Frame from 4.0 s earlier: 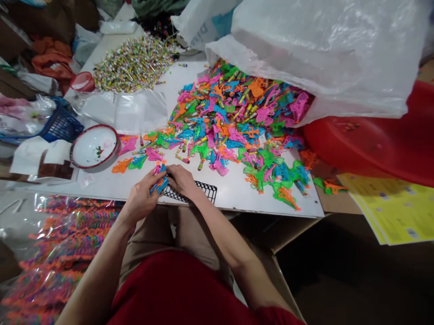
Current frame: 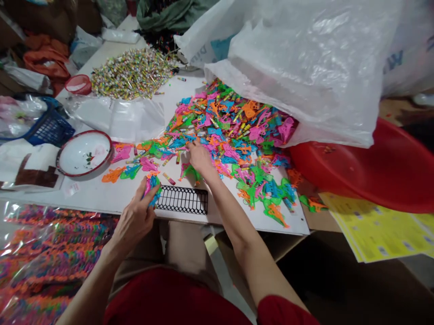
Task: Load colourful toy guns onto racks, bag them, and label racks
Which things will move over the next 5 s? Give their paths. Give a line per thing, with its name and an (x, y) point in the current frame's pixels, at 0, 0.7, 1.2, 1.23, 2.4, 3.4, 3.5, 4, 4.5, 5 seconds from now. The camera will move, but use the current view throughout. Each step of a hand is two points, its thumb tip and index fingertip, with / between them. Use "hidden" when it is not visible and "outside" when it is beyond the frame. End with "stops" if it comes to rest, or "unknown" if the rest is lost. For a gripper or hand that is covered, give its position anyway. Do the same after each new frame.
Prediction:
black plastic rack: (179, 200) (178, 192) (178, 190) (179, 189) (177, 196) (174, 200) (175, 200) (172, 200) (173, 197) (178, 200)
bunch of colourful toy guns: (153, 190) (150, 185) (149, 182) (150, 181) (152, 189) stops
blue toy gun with orange tip: hidden (199, 133) (171, 193) (172, 192) (156, 192) hidden hidden hidden hidden hidden
pink and blue toy guns: hidden hidden hidden hidden hidden (197, 173) (199, 172) (180, 189) (188, 185) (164, 187)
left hand: (151, 205)/(160, 185) (150, 197)/(156, 178) (150, 194)/(155, 175) (150, 194)/(155, 175) (152, 198)/(159, 181) (150, 201)/(157, 183) stops
right hand: (193, 153)/(186, 149) (201, 138)/(198, 133) (165, 199)/(165, 196) (164, 200)/(163, 197) (180, 184)/(176, 183) (196, 181)/(192, 180) (199, 181)/(196, 179) (168, 187)/(171, 187) (171, 188)/(174, 189) (165, 186)/(163, 184)

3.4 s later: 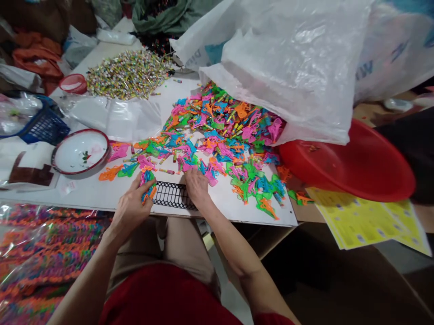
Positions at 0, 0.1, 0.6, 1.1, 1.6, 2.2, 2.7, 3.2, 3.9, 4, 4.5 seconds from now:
black plastic rack: (171, 195) (172, 194) (168, 194) (170, 192) (174, 195) (172, 195) (174, 193) (174, 192) (172, 186) stops
pink and blue toy guns: (193, 169) (194, 168) (177, 184) (184, 180) (160, 183) (161, 187) (161, 185) (158, 187) hidden hidden hidden
green toy gun: hidden hidden hidden hidden hidden hidden hidden (190, 133) (175, 184) (183, 187) (158, 189)
left hand: (147, 196)/(154, 179) (147, 196)/(153, 179) (147, 196)/(153, 178) (147, 196)/(154, 178) (147, 197)/(154, 180) (149, 197)/(156, 180) (150, 198)/(157, 180) (151, 197)/(156, 180) (154, 191)/(156, 173) stops
right hand: (191, 177)/(188, 176) (194, 177)/(191, 175) (164, 182)/(167, 182) (168, 183)/(170, 185) (162, 182)/(159, 181) (163, 185)/(160, 185) (162, 188)/(160, 183) (193, 133)/(188, 135) (171, 190)/(172, 190) (166, 196)/(166, 195) (164, 198)/(159, 198)

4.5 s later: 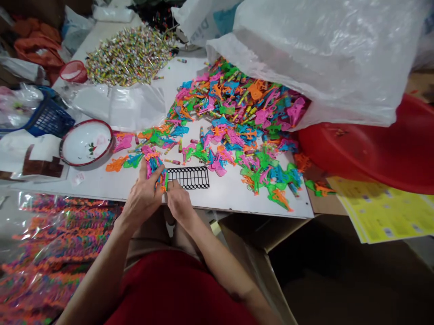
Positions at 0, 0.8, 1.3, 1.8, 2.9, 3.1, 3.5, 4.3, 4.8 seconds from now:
black plastic rack: (180, 179) (183, 183) (181, 184) (180, 185) (183, 183) (183, 180) (181, 180) (184, 185) (183, 187)
bunch of colourful toy guns: (156, 172) (158, 174) (157, 174) (156, 173) (155, 188) stops
blue and pink toy guns: hidden hidden (210, 106) (178, 176) (168, 181) (167, 185) hidden hidden hidden
left hand: (159, 182)/(163, 165) (160, 185)/(164, 167) (159, 187)/(164, 169) (159, 187)/(164, 168) (169, 162)/(171, 159) (168, 161)/(169, 158) (167, 159)/(168, 158) (170, 165)/(171, 161) (170, 164)/(170, 160)
right hand: (171, 190)/(167, 190) (209, 139)/(201, 138) (209, 122)/(206, 123) (173, 174)/(169, 173) (172, 178)/(168, 173) (178, 183)/(175, 176) (201, 159)/(196, 156) (217, 157)/(214, 157) (242, 179)/(248, 168)

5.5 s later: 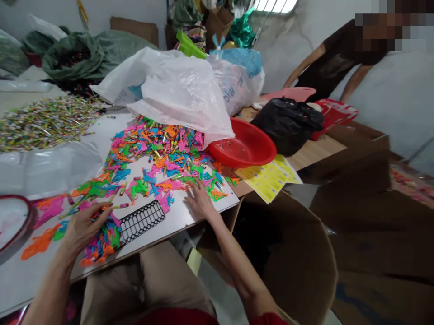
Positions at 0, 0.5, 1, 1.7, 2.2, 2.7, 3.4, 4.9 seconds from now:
pink toy gun: hidden hidden hidden hidden (166, 194) (131, 232) (117, 234) hidden
left hand: (111, 208)/(111, 204) (112, 208)/(112, 205) (112, 207)/(113, 205) (111, 207)/(113, 205) (118, 209)/(116, 196) (116, 211)/(117, 200) (116, 209)/(118, 201) (123, 203)/(122, 196)
right hand: (186, 196)/(189, 181) (177, 168)/(173, 163) (148, 172)/(145, 169) (170, 183)/(165, 178) (160, 197)/(163, 197) (131, 239)/(127, 239) (118, 250)/(113, 224) (125, 216)/(122, 218)

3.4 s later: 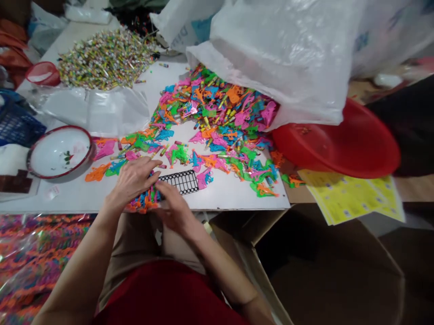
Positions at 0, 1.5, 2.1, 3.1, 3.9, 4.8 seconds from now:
black plastic rack: (170, 184) (168, 188) (168, 187) (167, 185) (172, 187) (164, 195)
bunch of colourful toy guns: (144, 199) (145, 197) (143, 198) (143, 196) (146, 198) (138, 207)
green toy gun: hidden (177, 178) (157, 195) (156, 192) hidden hidden
blue toy gun with orange tip: hidden hidden hidden (172, 195) (160, 197) (155, 202)
left hand: (159, 171)/(161, 163) (167, 168)/(166, 159) (167, 174)/(166, 163) (163, 171)/(162, 161) (163, 174)/(164, 164) (162, 184)/(163, 170)
right hand: (155, 208)/(155, 184) (163, 179)/(160, 179) (164, 178)/(160, 179) (166, 198)/(164, 194) (166, 203)/(163, 202) (161, 208)/(153, 196)

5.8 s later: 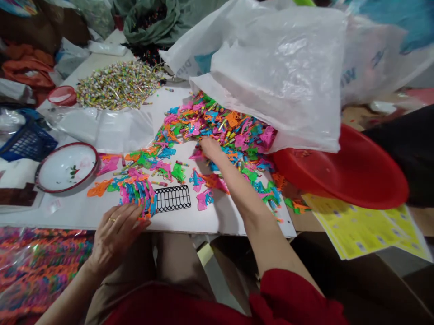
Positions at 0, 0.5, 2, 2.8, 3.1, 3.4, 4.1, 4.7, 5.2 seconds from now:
bunch of colourful toy guns: (138, 196) (138, 196) (142, 207) (139, 215) stops
pink toy gun: (199, 150) (192, 146) (157, 192) hidden hidden hidden hidden hidden hidden
pink toy gun: hidden hidden hidden (190, 195) (234, 207) (238, 201) (235, 198) (233, 195) (233, 195)
orange toy gun: hidden hidden hidden hidden hidden (207, 156) (193, 158) (167, 196) (156, 194)
left hand: (144, 217)/(147, 205) (143, 220)/(142, 210) (164, 187)/(158, 164) (164, 190)/(161, 174) (153, 188)/(162, 177) (155, 186)/(161, 175) (159, 187)/(160, 178) (155, 183)/(160, 178) (164, 189)/(162, 173)
right hand: (205, 144)/(203, 145) (194, 153)/(193, 150) (158, 191)/(157, 192) (189, 201)/(192, 204) (244, 211)/(244, 214) (254, 192)/(254, 188) (198, 166)/(197, 165) (168, 193)/(162, 189) (159, 195)/(154, 194)

